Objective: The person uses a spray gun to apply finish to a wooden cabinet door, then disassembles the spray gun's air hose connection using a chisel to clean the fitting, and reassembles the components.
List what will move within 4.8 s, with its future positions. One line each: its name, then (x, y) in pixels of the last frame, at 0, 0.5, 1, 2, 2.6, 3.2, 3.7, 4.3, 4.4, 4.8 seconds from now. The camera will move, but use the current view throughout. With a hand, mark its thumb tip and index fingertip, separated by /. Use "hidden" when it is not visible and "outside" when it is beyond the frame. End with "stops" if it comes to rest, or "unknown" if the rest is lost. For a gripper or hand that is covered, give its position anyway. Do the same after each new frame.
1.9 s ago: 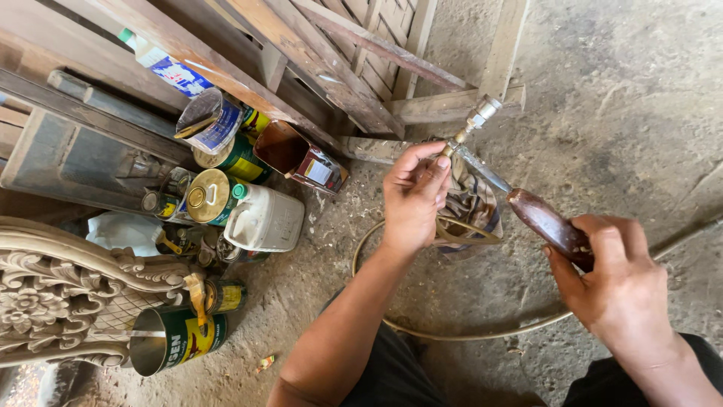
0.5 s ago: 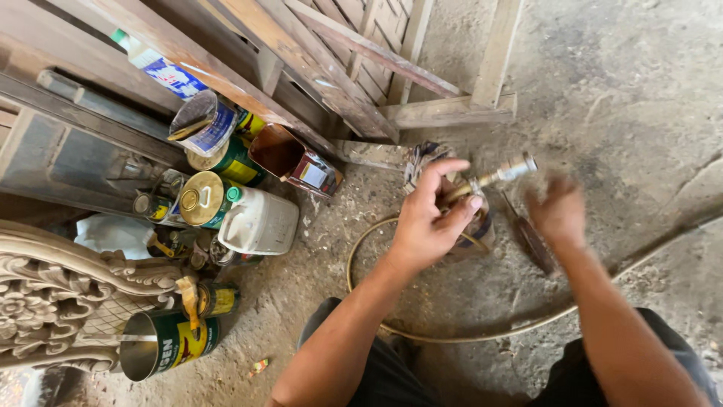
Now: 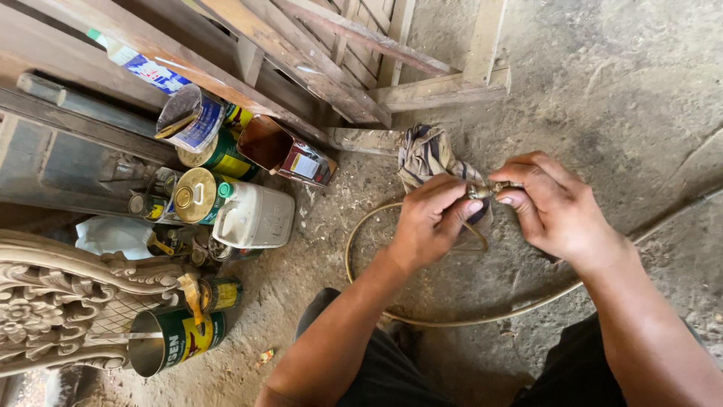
wooden-handled chisel: (547, 254) (531, 225) (524, 213) (480, 167) (483, 158) (489, 167) (478, 169) (485, 167) (487, 165) (508, 148)
air hose with metal coupler: (474, 192) (475, 194) (443, 155) (398, 119) (399, 121) (397, 122) (398, 122) (401, 121) (402, 123) (418, 128)
left hand: (478, 204)/(477, 187) (483, 213)/(483, 200) (440, 173)/(447, 162) (397, 134)/(396, 122) (400, 135)/(394, 120) (400, 136)/(401, 124) (398, 134)/(397, 122) (403, 135)/(397, 119) (404, 135)/(397, 119) (421, 140)/(414, 124)
right hand: (496, 188)/(494, 174) (494, 184)/(493, 178) (522, 217)/(539, 208) (507, 191)/(515, 158) (516, 186)/(540, 163) (518, 198)/(536, 171) (509, 202)/(525, 171) (524, 202)/(545, 178) (526, 199)/(547, 178) (541, 183)/(564, 170)

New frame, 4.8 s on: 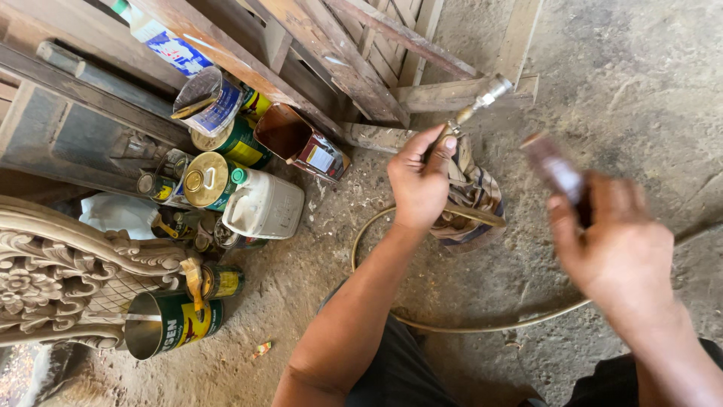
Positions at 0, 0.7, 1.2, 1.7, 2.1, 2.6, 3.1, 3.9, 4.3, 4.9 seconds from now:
wooden-handled chisel: (544, 156) (561, 255) (561, 255) (561, 255) (561, 255) (561, 255) (561, 255) (561, 255) (561, 255) (543, 233)
air hose with metal coupler: (452, 128) (483, 162) (493, 172) (525, 189) (514, 226) (511, 230) (508, 204) (536, 209) (517, 207) (511, 196)
left hand: (454, 140)/(448, 124) (492, 170)/(484, 161) (494, 178)/(498, 159) (514, 200)/(495, 164) (485, 237)/(477, 225) (468, 245)/(483, 224) (525, 255)/(508, 166) (512, 215)/(519, 196) (500, 206)/(517, 204) (522, 205)/(507, 182)
right hand: (576, 194)/(599, 183) (517, 189)/(524, 174) (511, 198)/(493, 188) (541, 216)/(531, 210) (534, 230)/(533, 236) (520, 245)/(530, 247) (523, 230)/(528, 231) (565, 208)/(567, 165) (539, 199)/(540, 173) (525, 179)/(545, 167)

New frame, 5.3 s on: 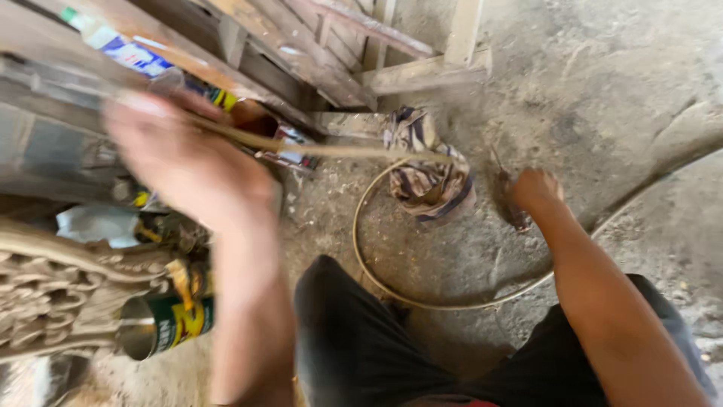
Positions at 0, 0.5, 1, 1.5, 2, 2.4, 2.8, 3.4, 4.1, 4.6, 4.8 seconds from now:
wooden-handled chisel: (511, 194) (541, 127) (588, 76) (541, 48) (527, 111) (523, 152) (503, 144) (499, 147) (494, 159) (505, 168) (497, 173)
air hose with metal coupler: (226, 132) (435, 145) (548, 89) (397, 154) (380, 113) (409, 131) (399, 137) stops
left hand: (160, 101)/(179, 100) (447, 157)/(464, 140) (532, 79)/(557, 65) (407, 154)/(407, 147) (381, 117)/(397, 107) (406, 141)/(424, 128) (399, 144)/(413, 144) (398, 147)/(413, 146) (401, 147)/(413, 145) (408, 148)/(420, 144) (402, 147)/(415, 145)
right hand: (506, 183)/(523, 179) (542, 148)/(552, 158) (588, 108)/(595, 95) (536, 99)/(566, 74) (533, 153)/(570, 118) (541, 180)/(554, 152) (520, 166)/(521, 148) (517, 168)/(519, 144) (503, 186)/(525, 157) (518, 187)/(526, 164) (502, 198)/(509, 177)

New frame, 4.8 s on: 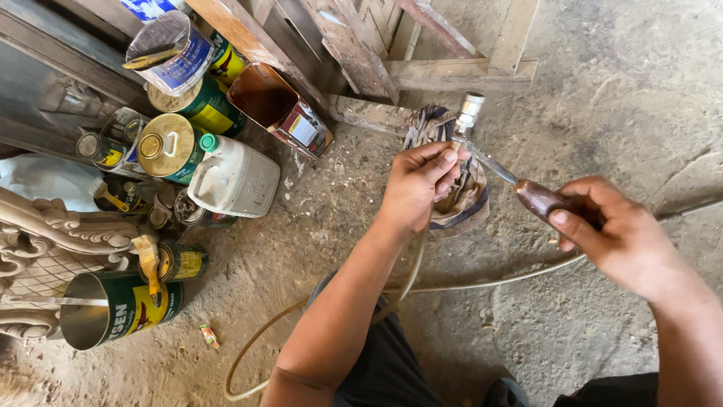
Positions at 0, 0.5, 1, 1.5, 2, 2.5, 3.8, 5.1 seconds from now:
wooden-handled chisel: (533, 196) (549, 175) (546, 180) (533, 218) (541, 180) (541, 171) (528, 212) (543, 175)
right hand: (554, 225)/(561, 203) (577, 203)/(581, 166) (571, 204)/(582, 168) (543, 237)/(532, 226) (567, 206)/(576, 174) (575, 196)/(576, 172) (547, 225)/(541, 224) (575, 194)/(570, 164)

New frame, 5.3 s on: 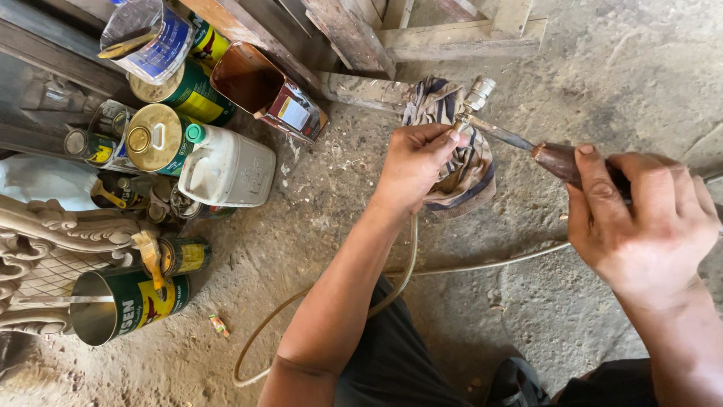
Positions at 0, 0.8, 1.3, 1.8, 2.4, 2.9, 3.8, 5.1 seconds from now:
wooden-handled chisel: (550, 157) (544, 187) (584, 161) (592, 186) (625, 215) (622, 225) (633, 204) (625, 239)
air hose with metal coupler: (460, 125) (464, 127) (471, 128) (496, 143) (495, 146) (498, 154) (499, 144) (512, 159)
left hand: (458, 135)/(466, 141) (463, 141)/(470, 133) (465, 140)/(478, 143) (491, 156)/(504, 160) (491, 159)/(498, 160) (491, 170)/(497, 169) (492, 160)/(504, 162) (500, 175)/(507, 168)
right hand: (586, 177)/(584, 148) (558, 212)/(555, 201) (580, 177)/(594, 138) (558, 167)/(564, 140) (560, 167)/(544, 151) (563, 181)/(548, 165) (560, 163)/(549, 149) (554, 180)/(558, 184)

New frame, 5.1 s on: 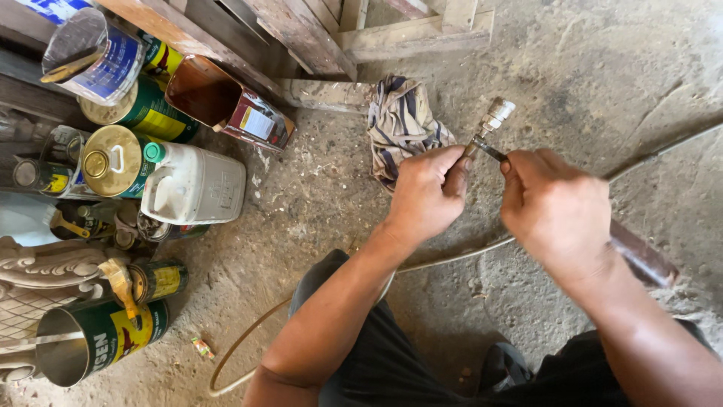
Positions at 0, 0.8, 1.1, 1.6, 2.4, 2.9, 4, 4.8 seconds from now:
wooden-handled chisel: (582, 215) (557, 196) (553, 182) (598, 179) (580, 218) (572, 188) (616, 185) (580, 217)
right hand: (511, 165)/(516, 168) (520, 165)/(513, 173) (512, 151)/(501, 135) (505, 150)/(511, 145) (513, 160)/(506, 171) (525, 138)/(528, 147) (511, 154)/(497, 138) (518, 155)/(512, 158)

